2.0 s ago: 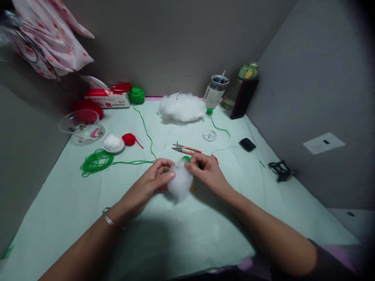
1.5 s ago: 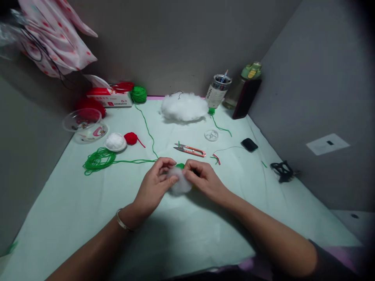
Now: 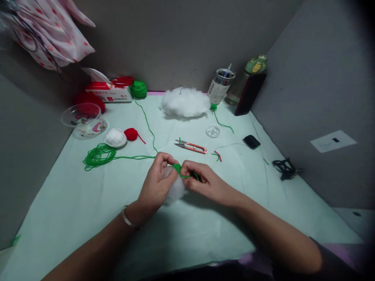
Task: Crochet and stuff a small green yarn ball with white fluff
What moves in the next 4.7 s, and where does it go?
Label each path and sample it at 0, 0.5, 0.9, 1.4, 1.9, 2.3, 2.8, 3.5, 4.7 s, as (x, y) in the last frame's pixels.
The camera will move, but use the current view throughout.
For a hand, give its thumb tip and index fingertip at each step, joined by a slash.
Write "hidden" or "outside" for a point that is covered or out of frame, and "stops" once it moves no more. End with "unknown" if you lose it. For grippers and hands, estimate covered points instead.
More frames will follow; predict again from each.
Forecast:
small green crocheted ball: (177, 168) (186, 166) (177, 169) (182, 165) (176, 167) (183, 166) (177, 169) (179, 170) (182, 168)
small tuft of white stuffing: (174, 187) (187, 187) (177, 190) (178, 181) (177, 185) (180, 179) (173, 184) (174, 183) (179, 183)
left hand: (182, 170)/(174, 164) (186, 171)/(181, 170) (178, 170)/(171, 168) (179, 165)/(178, 166) (179, 169)/(173, 167) (186, 171)/(181, 167) (177, 174)/(174, 169) stops
right hand: (186, 182)/(191, 180) (186, 167)/(199, 173) (182, 184)/(189, 182) (185, 172)/(196, 176) (186, 184)/(188, 183) (185, 171)/(197, 176) (181, 185)/(187, 186) (182, 181)/(190, 184) (186, 175)/(198, 178)

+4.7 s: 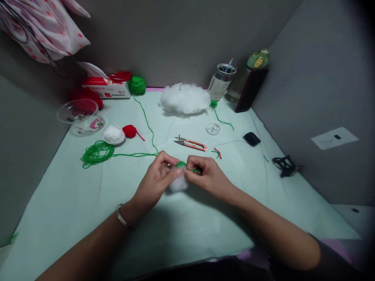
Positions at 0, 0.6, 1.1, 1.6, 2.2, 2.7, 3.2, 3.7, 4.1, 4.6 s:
right hand: (185, 172)/(197, 175) (187, 168)/(201, 173) (182, 180)/(193, 183) (185, 172)/(198, 175) (184, 177)/(191, 177) (181, 176)/(189, 180) (188, 173)/(197, 176) (181, 175)/(190, 180) (185, 169)/(198, 175) (185, 182)/(188, 182)

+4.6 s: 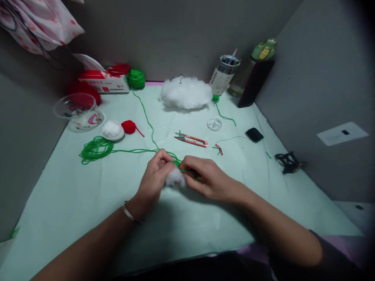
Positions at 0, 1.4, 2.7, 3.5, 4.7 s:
small tuft of white stuffing: (175, 178) (181, 169) (176, 175) (176, 166) (176, 162)
left hand: (179, 164)/(172, 164) (181, 161)/(176, 158) (183, 165)/(173, 161) stops
right hand: (186, 178)/(189, 178) (188, 167)/(195, 170) (184, 172)/(189, 181) (181, 167)/(186, 178) (179, 164)/(189, 173)

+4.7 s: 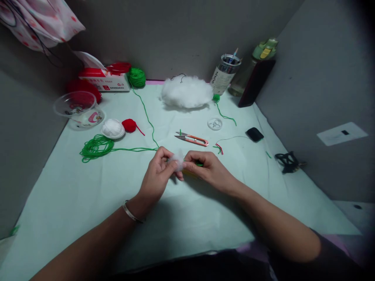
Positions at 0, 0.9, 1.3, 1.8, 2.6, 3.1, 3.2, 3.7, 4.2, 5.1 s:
small tuft of white stuffing: (177, 162) (175, 163) (181, 164) (182, 172) (181, 168) (177, 175) (177, 175) (181, 170) (179, 171) (183, 172)
left hand: (180, 159)/(173, 160) (182, 165)/(173, 160) (193, 168)/(178, 157) (187, 164)/(178, 160) (180, 156)/(180, 158) (186, 164)/(176, 160) (185, 163)/(176, 161) (187, 162)/(176, 158) (182, 161)/(177, 161) (186, 163)/(180, 160)
right hand: (180, 163)/(190, 172) (182, 159)/(189, 177) (183, 160)/(196, 176) (184, 168)/(193, 178) (186, 167)/(195, 178) (183, 174)/(183, 185) (181, 175)/(183, 186) (185, 166)/(187, 175) (184, 169)/(188, 177) (191, 167)/(202, 174)

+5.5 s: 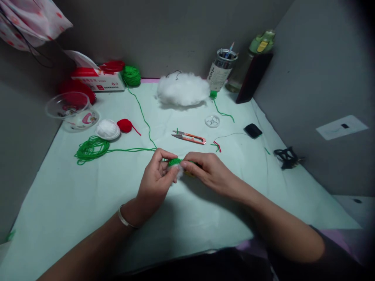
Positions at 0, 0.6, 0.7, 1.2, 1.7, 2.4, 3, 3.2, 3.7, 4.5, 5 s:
small green crocheted ball: (175, 162) (177, 162) (175, 162) (178, 159) (174, 164) (172, 167) (170, 167) (171, 166) (169, 168) (167, 164) (125, 135)
small tuft of white stuffing: (178, 172) (180, 174) (176, 178) (180, 171) (172, 172) (168, 173) (164, 173) (169, 170) (164, 168) (167, 161) (127, 143)
yellow-handled crochet hook: (190, 174) (190, 174) (190, 174) (190, 174) (190, 174) (190, 174) (190, 174) (190, 174) (190, 174) (190, 174) (178, 172)
left hand: (183, 166)/(174, 161) (184, 164)/(176, 160) (183, 164)/(175, 161) (183, 162)/(176, 157) (177, 164)/(172, 163) (181, 169)/(169, 164) (174, 169)/(166, 170) (177, 166)/(168, 168) (178, 168)/(173, 165) (173, 165)/(172, 155) (126, 132)/(129, 123)
right hand: (180, 163)/(188, 175) (182, 166)/(184, 177) (179, 168)/(181, 180) (182, 164)/(191, 173) (176, 173)/(183, 179) (177, 173)/(181, 183) (169, 171)/(181, 175) (170, 166)/(181, 171) (172, 176)/(175, 186) (176, 169)/(175, 175) (184, 169)/(183, 173)

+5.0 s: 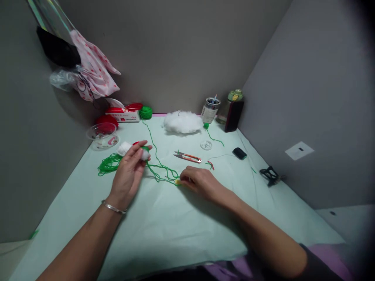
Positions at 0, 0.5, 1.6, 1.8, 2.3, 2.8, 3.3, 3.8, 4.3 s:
small green crocheted ball: (145, 150) (158, 158) (163, 161) (166, 163) (167, 165) (168, 167) (169, 167) (168, 163) (177, 169)
small tuft of white stuffing: (145, 155) (161, 165) (164, 167) (166, 169) (169, 171) (169, 171) (168, 173) (167, 169) (176, 175)
yellow-handled crochet hook: (178, 182) (184, 176) (183, 166) (184, 174) (184, 171) (187, 172) (174, 176) (185, 164) (188, 165)
left hand: (146, 148)/(148, 143) (163, 159)/(162, 152) (166, 161)/(167, 155) (169, 163)/(170, 157) (170, 165)/(167, 162) (173, 167)/(170, 164) (172, 167)/(171, 167) (170, 163)/(171, 161) (177, 168)/(179, 166)
right hand: (183, 181)/(182, 184) (194, 183)/(191, 184) (184, 167)/(183, 176) (179, 173)/(176, 180) (179, 172)/(171, 175) (176, 168)/(169, 177) (171, 180)/(165, 181) (178, 171)/(178, 178) (176, 173)/(184, 170)

